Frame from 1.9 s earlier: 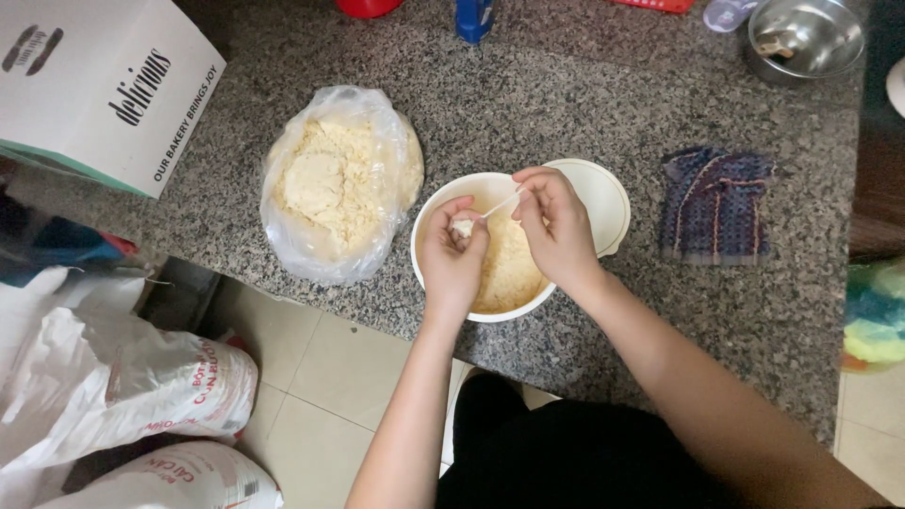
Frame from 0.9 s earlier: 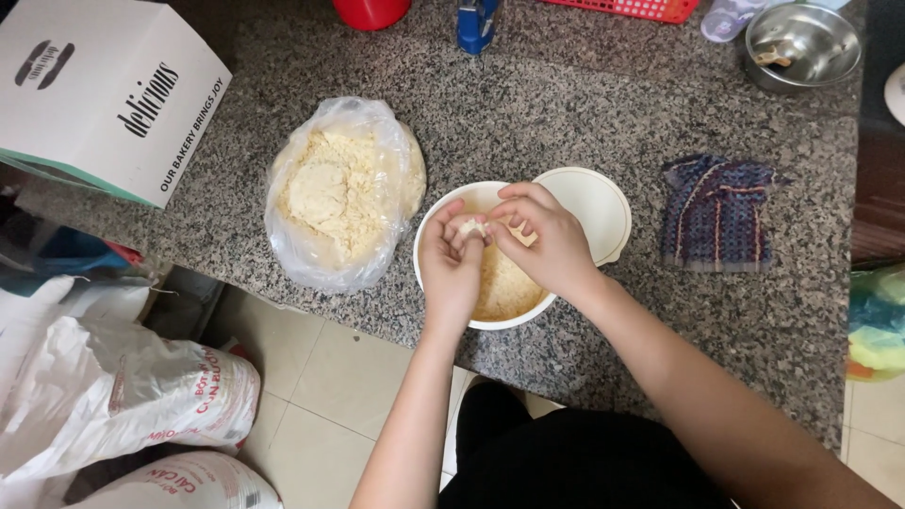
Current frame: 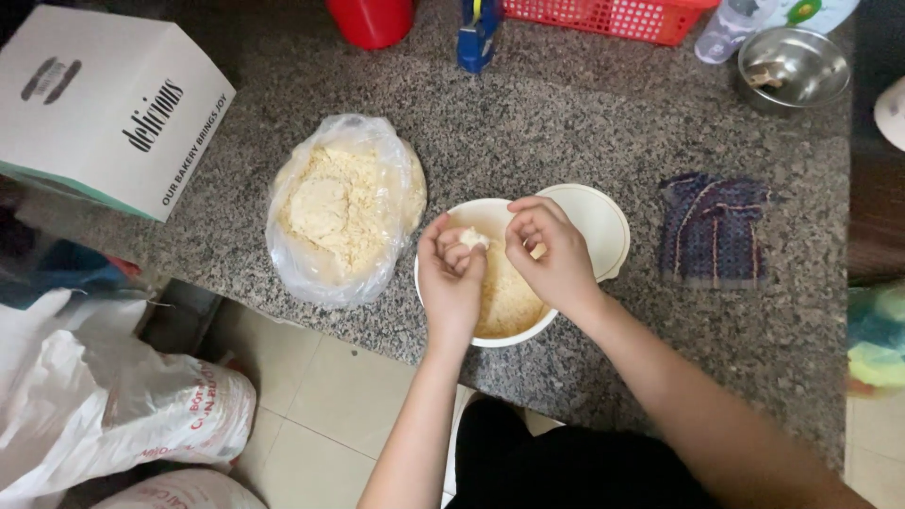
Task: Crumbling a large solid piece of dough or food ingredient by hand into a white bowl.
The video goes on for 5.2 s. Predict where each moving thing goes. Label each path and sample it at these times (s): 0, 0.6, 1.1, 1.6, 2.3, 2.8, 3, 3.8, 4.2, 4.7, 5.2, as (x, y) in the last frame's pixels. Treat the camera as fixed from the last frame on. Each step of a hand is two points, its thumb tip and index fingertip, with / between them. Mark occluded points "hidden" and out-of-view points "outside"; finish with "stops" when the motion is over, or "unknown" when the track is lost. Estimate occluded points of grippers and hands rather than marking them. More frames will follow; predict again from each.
small clump of pale shredded food: (472, 239) (477, 242) (474, 247) (484, 241) (481, 243) (473, 248) (472, 243) (448, 255) (482, 240) (485, 248) (468, 249)
left hand: (482, 252)/(444, 218) (487, 256)/(455, 221) (487, 253)/(452, 222) (492, 253)/(464, 221) (487, 253)/(470, 230) (479, 256)/(480, 239) (473, 254)/(474, 238) (444, 254)/(456, 249) (490, 249)/(492, 238) (487, 246)/(491, 241) (475, 244)/(478, 244)
right hand: (512, 239)/(512, 234) (512, 242)/(508, 236) (505, 251)/(505, 242) (502, 244)/(501, 234) (516, 238)/(510, 233) (520, 233)/(516, 229) (522, 230)/(518, 227) (517, 228)/(512, 223) (511, 237)/(509, 231) (516, 242)/(510, 236) (532, 232)/(528, 226)

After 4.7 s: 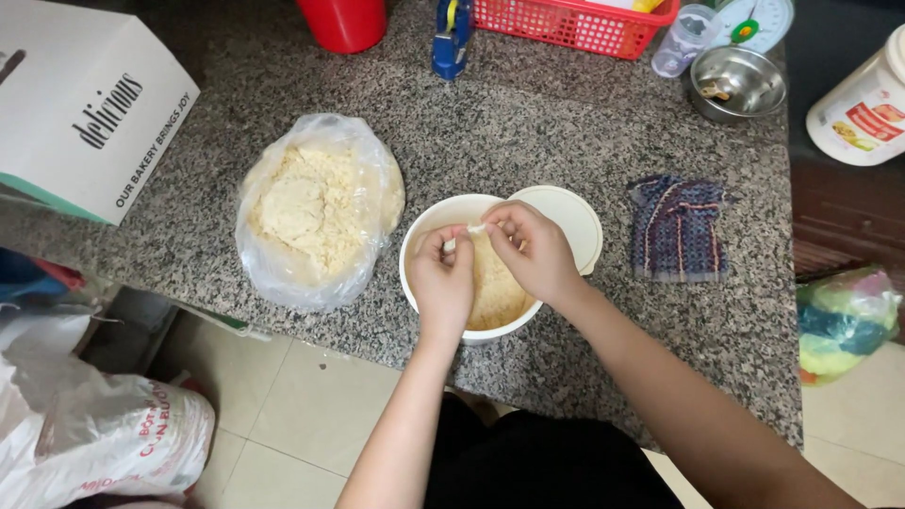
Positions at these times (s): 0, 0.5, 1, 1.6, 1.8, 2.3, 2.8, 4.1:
small clump of pale shredded food: (461, 236) (444, 237) (451, 241) (457, 238) (457, 236) (442, 237) (457, 241) (450, 235)
left hand: (462, 234)/(465, 230) (451, 232)/(454, 233) (461, 235)/(460, 232) (458, 235)/(461, 233) (456, 234)/(457, 231) (452, 230)/(455, 230) (461, 236)/(463, 233) (452, 246)/(438, 217)
right hand: (491, 230)/(486, 224) (506, 220)/(503, 215) (480, 242)/(477, 234) (481, 241)/(481, 235) (486, 242)/(486, 232) (491, 238)/(491, 216) (480, 240)/(480, 233) (474, 242)/(473, 233)

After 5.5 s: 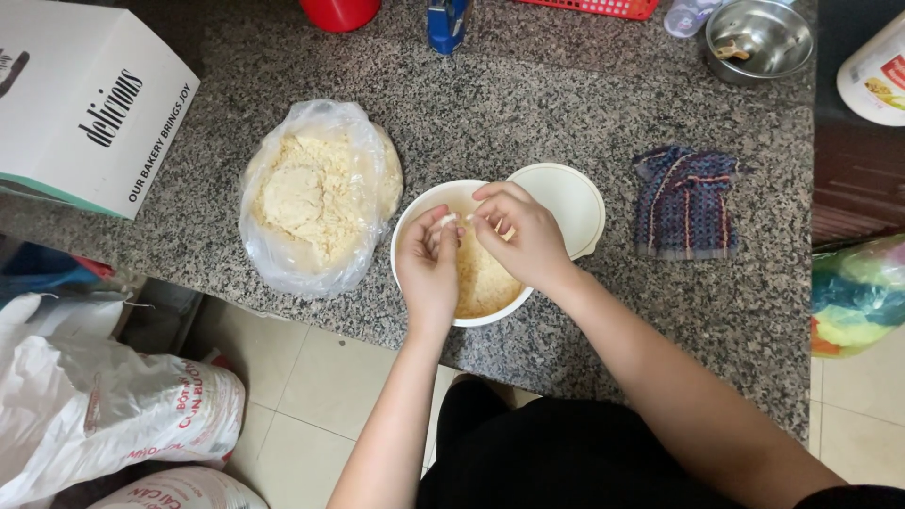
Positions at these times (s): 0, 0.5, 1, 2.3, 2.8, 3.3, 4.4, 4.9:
small clump of pale shredded food: (444, 222) (456, 223) (461, 224) (460, 224) (455, 221) (455, 221) (459, 233) hidden
right hand: (478, 226)/(475, 221) (470, 233)/(466, 215) (476, 225)/(472, 219) (480, 222)/(468, 217) (481, 221)/(471, 201) (490, 212)/(486, 209) (487, 216)/(479, 204) (483, 216)/(468, 211)

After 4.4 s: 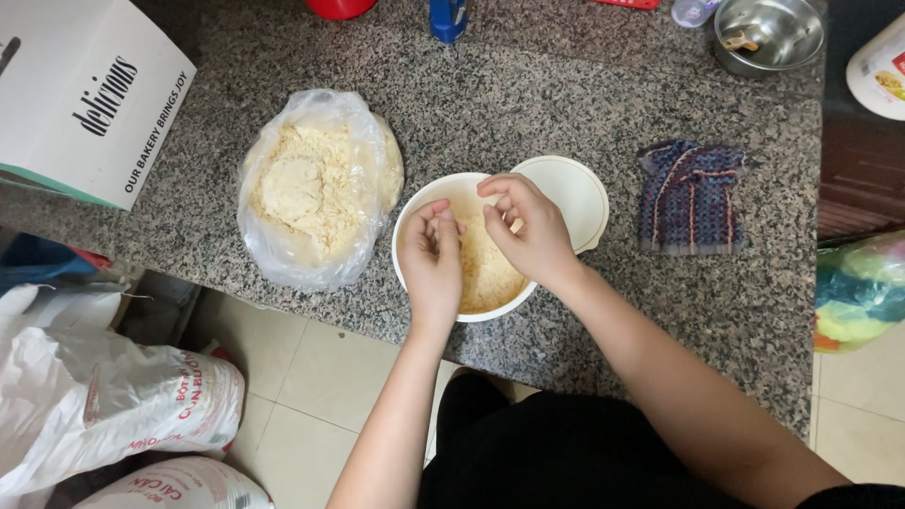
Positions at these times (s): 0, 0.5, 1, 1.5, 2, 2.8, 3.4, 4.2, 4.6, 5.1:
small clump of pale shredded food: hidden hidden hidden hidden (296, 242) (431, 241) (466, 229) (459, 234) (460, 214) (450, 218)
left hand: (447, 216)/(450, 205) (460, 225)/(451, 208) (400, 237)/(394, 217) (333, 244)/(313, 247) (303, 233)/(306, 237) (428, 210)/(436, 216) (468, 215)/(462, 208) (440, 208)/(452, 202) (457, 230)/(441, 193) (460, 221)/(452, 198)
right hand: (490, 211)/(481, 199) (485, 210)/(471, 206) (481, 223)/(481, 228) (485, 222)/(483, 224) (487, 222)/(485, 224) (485, 224)/(477, 211) (482, 223)/(482, 218) (473, 230)/(468, 212) (476, 230)/(475, 208) (486, 215)/(484, 211)

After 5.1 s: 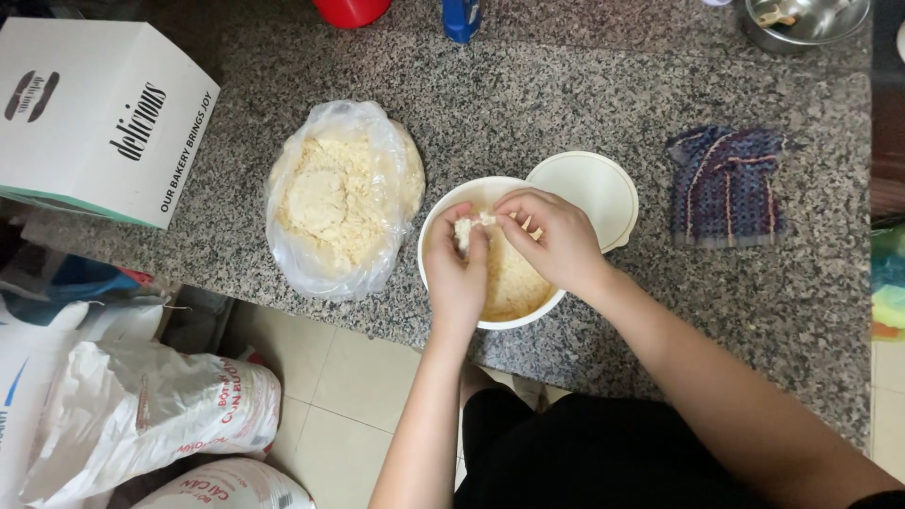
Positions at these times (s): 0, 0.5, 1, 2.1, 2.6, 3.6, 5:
tiny thin pale food sliver: hidden hidden hidden hidden hidden (499, 216) (519, 193)
left hand: (478, 230)/(469, 207) (465, 227)/(466, 210) (460, 227)/(461, 209) (484, 229)/(466, 206) (486, 229)/(469, 207) (490, 233)/(489, 222) (493, 236)/(493, 226)
right hand: (505, 222)/(502, 218) (508, 217)/(506, 212) (501, 226)/(497, 211) (500, 231)/(492, 215) (510, 223)/(500, 200) (509, 222)/(506, 219) (526, 208)/(516, 199)

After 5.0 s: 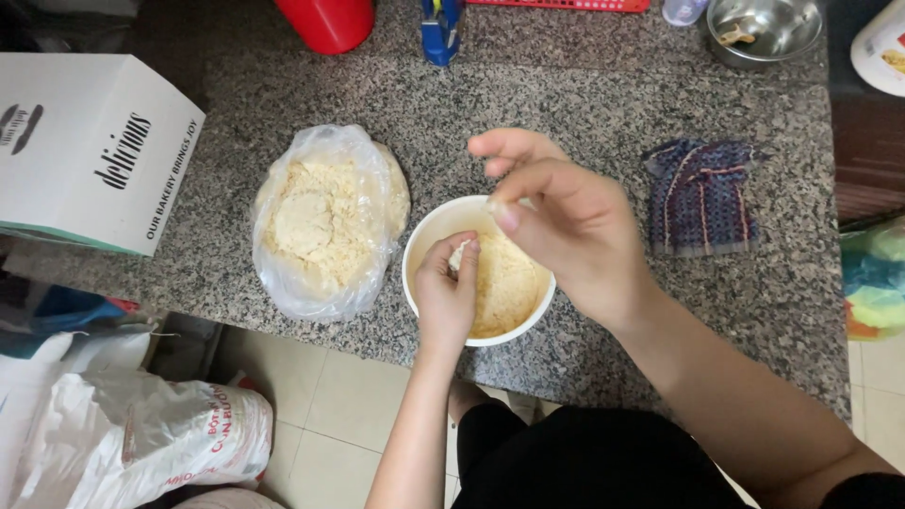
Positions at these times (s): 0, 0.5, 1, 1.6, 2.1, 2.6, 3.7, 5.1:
small clump of pale shredded food: (458, 256) (458, 260) (456, 264) (458, 260) (460, 257) (455, 253) (446, 237) (444, 237)
tiny thin pale food sliver: (492, 206) (507, 250) (481, 244) (452, 253) (599, 107) hidden hidden hidden
left hand: (475, 248)/(475, 238) (474, 252)/(475, 242) (475, 261)/(473, 246) (450, 267)/(474, 252) (476, 250)/(482, 241) (474, 245)/(476, 235) (448, 245)/(442, 216) (446, 239)/(444, 217)
right hand: (500, 221)/(489, 213) (509, 257)/(509, 264) (498, 245)/(462, 257) (524, 239)/(523, 249) (608, 102)/(598, 108) (612, 108)/(606, 96) (472, 242)/(465, 226) (483, 216)/(484, 211)

